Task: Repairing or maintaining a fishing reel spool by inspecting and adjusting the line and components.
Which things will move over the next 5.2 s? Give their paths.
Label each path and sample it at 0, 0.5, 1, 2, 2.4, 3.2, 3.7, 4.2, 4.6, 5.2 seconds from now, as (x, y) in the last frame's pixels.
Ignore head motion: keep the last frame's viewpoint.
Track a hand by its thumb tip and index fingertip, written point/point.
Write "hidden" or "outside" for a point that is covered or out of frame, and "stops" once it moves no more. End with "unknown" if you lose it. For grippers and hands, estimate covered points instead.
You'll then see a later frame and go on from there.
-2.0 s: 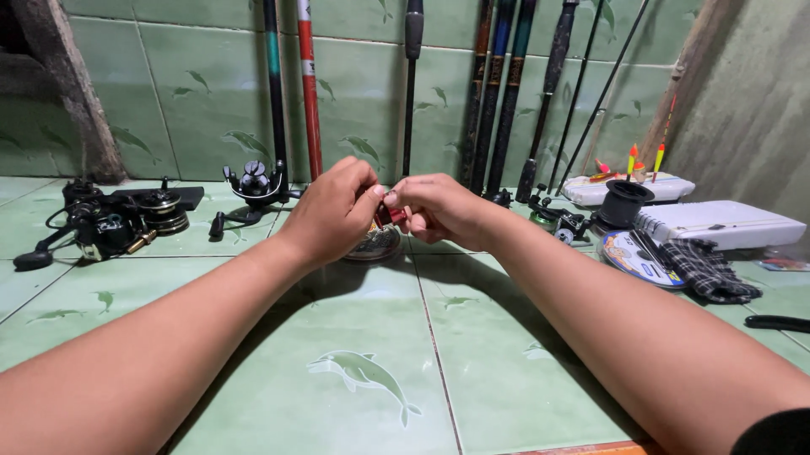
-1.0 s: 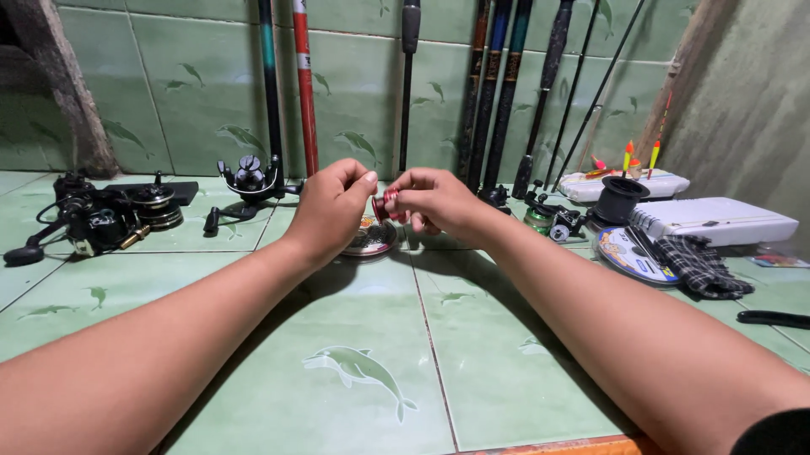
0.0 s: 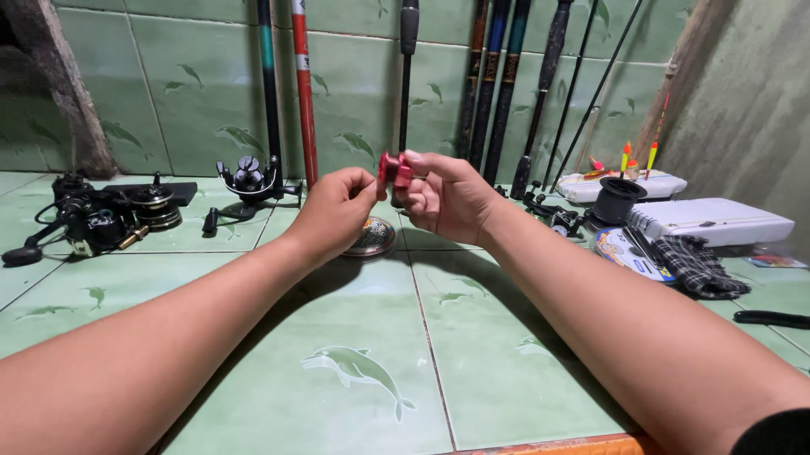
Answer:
red metal reel spool: (395, 171) (394, 189) (389, 207) (385, 186) (390, 174) (381, 179) (383, 189) (382, 208) (385, 209) (392, 193)
left hand: (376, 188)/(383, 204) (372, 181)/(378, 200) (373, 178)/(376, 196) (375, 190)/(375, 205) (370, 188)/(375, 207) (372, 190)/(376, 209) (367, 181)/(365, 194) (369, 177)/(368, 189) (373, 181)/(373, 192) (386, 190)/(385, 201)
right hand: (404, 153)/(401, 171) (403, 167)/(406, 184) (400, 188)/(401, 200) (387, 175)/(393, 178) (401, 156)/(400, 173) (388, 169)/(390, 172) (392, 169)/(390, 192) (390, 189)/(389, 199) (390, 186)/(395, 200) (392, 181)/(397, 179)

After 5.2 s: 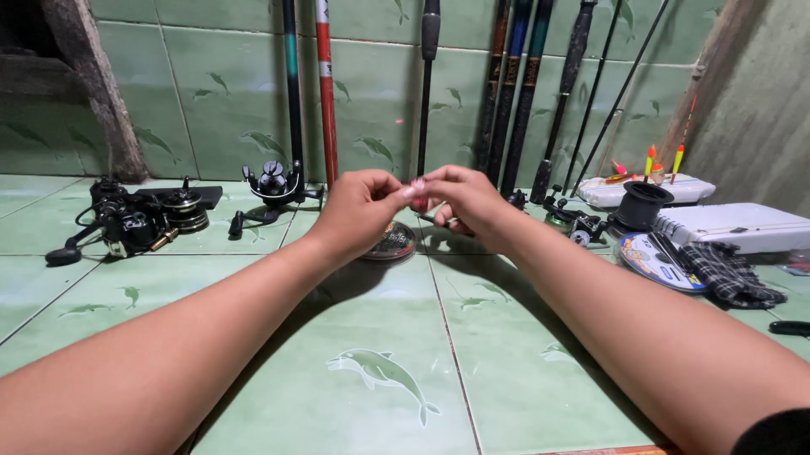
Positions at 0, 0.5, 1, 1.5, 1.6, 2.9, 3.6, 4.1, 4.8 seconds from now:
red metal reel spool: (418, 197) (415, 180) (418, 187) (417, 199) (408, 209) (418, 176) (414, 206) (413, 207) (420, 199)
left hand: (412, 195)/(412, 205) (412, 196)/(412, 205) (411, 190)/(412, 198) (409, 192)/(414, 203) (401, 185)/(402, 193) (412, 197)/(410, 206) (397, 176)/(398, 186) (398, 172)/(401, 184) (398, 192)/(397, 200)
right hand: (418, 186)/(422, 184) (426, 166)/(428, 175) (420, 179)/(424, 174) (417, 191)/(420, 186) (417, 198)/(417, 195) (429, 162)/(426, 171) (423, 187)/(423, 198) (423, 189)/(421, 197) (433, 179)/(427, 188)

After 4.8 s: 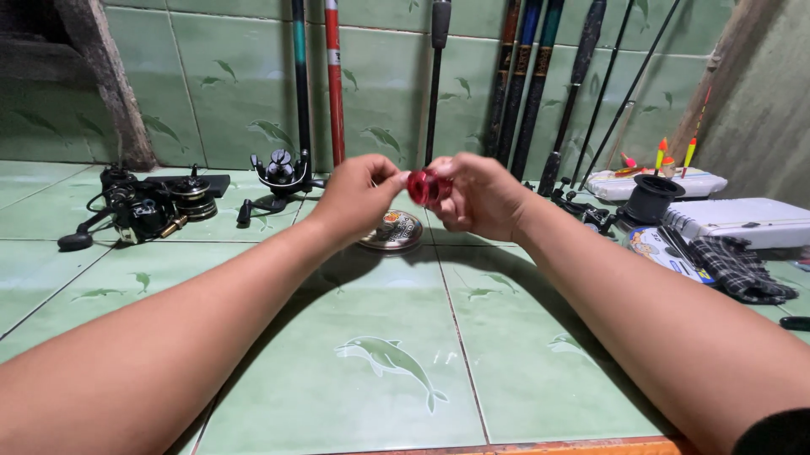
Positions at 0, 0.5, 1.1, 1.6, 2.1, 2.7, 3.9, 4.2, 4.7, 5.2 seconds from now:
red metal reel spool: (427, 187) (429, 176) (425, 159) (428, 159) (429, 184) (415, 191) (433, 181) (431, 204) stops
left hand: (404, 180)/(404, 189) (400, 174)/(403, 187) (409, 186)/(408, 198) (406, 181)/(413, 198) (405, 179)/(404, 192) (400, 195)/(400, 199) (412, 204)/(412, 209) (405, 182)/(405, 189) (417, 190)/(415, 199) (416, 193)/(417, 207)
right hand: (440, 167)/(434, 177) (443, 158)/(439, 166) (436, 145)/(430, 157) (441, 143)/(437, 160) (441, 163)/(439, 181) (415, 200)/(416, 180) (449, 173)/(438, 178) (438, 188)/(429, 190) stops

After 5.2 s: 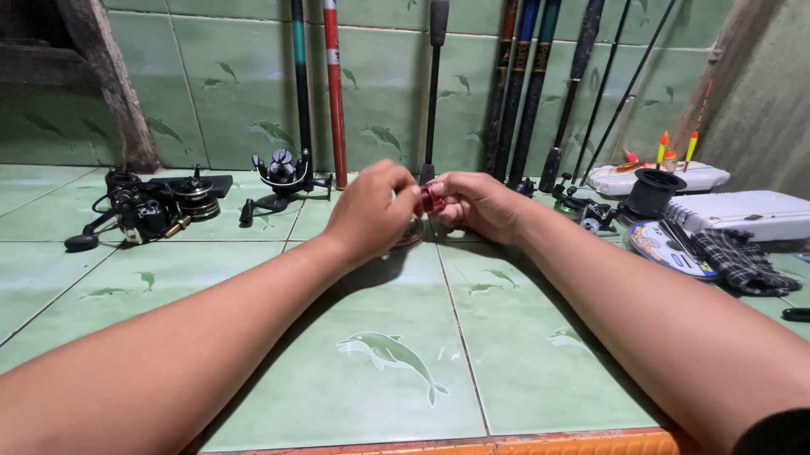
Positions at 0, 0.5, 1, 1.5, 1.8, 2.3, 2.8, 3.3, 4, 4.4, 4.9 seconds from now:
red metal reel spool: (430, 200) (432, 192) (443, 173) (444, 168) (433, 185) (442, 190) (424, 200) (425, 178) (423, 183) (431, 204) (429, 194)
left hand: (413, 189)/(413, 204) (420, 200)/(419, 209) (414, 210)/(412, 215) (404, 194)/(400, 212) (390, 161)/(403, 182) (388, 180)/(387, 188) (402, 173)/(408, 187) (412, 198)/(412, 207) (415, 205)/(415, 215) (411, 183)/(413, 195) (417, 200)/(417, 210)
right hand: (434, 184)/(425, 187) (435, 179)/(428, 183) (465, 157)/(444, 172) (451, 156)/(447, 168) (438, 174)/(440, 172) (460, 171)/(432, 178) (428, 185)/(423, 187) (438, 159)/(430, 175) (435, 174)/(429, 174) (437, 184)/(424, 188) (427, 182)/(427, 184)

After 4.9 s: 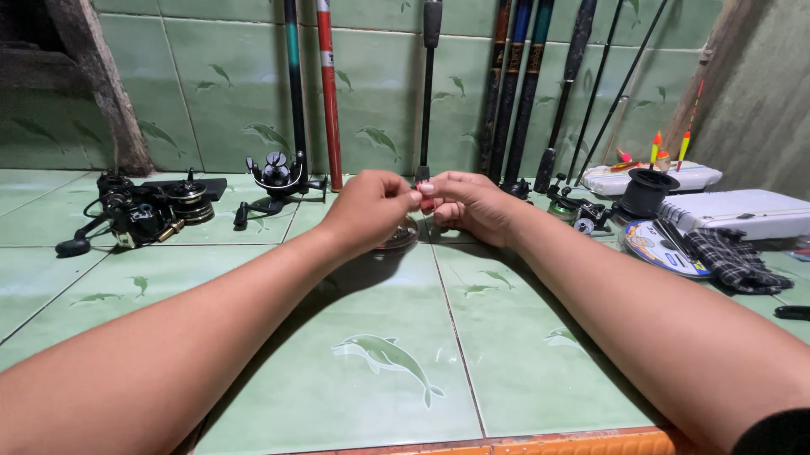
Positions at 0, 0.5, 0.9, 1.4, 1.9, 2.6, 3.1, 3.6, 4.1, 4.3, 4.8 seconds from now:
red metal reel spool: (427, 197) (430, 179) (425, 204) (423, 191) (427, 182) (427, 184) (424, 205) (425, 182) (432, 194) (427, 182) (429, 185)
left hand: (414, 203)/(415, 214) (411, 203)/(411, 214) (402, 180)/(407, 193) (411, 200)/(412, 213) (412, 210)/(413, 219) (412, 212)/(414, 221) (397, 175)/(398, 191) (415, 213)/(416, 222) (399, 188)/(403, 201) (412, 213)/(416, 220) (400, 200)/(404, 214)
right hand: (424, 185)/(424, 187) (450, 161)/(436, 176) (429, 185)/(422, 192) (430, 176)/(422, 180) (443, 160)/(426, 180) (440, 163)/(427, 182) (429, 183)/(419, 196) (440, 161)/(428, 184) (439, 170)/(426, 188) (442, 159)/(428, 179) (444, 167)/(425, 179)

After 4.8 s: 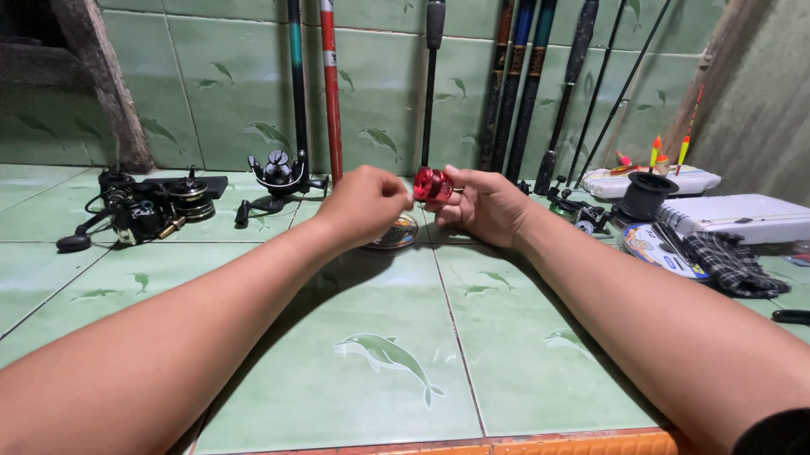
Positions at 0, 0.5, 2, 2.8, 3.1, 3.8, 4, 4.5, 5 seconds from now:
red metal reel spool: (432, 186) (432, 199) (424, 205) (416, 210) (421, 195) (420, 201) (419, 186) (425, 206) (415, 209)
left hand: (403, 200)/(407, 214) (400, 185)/(407, 202) (404, 207)/(410, 219) (402, 179)/(405, 199) (394, 188)/(400, 205) (398, 191)/(400, 202) (399, 204)/(401, 215) (405, 185)/(401, 197) (399, 187)/(401, 197)
right hand: (447, 168)/(428, 180) (439, 176)/(424, 188) (423, 204)/(422, 187) (423, 203)/(419, 195) (436, 198)/(426, 183) (435, 197)/(421, 186) (432, 186)/(426, 175) (436, 191)/(417, 190) (421, 200)/(414, 192)

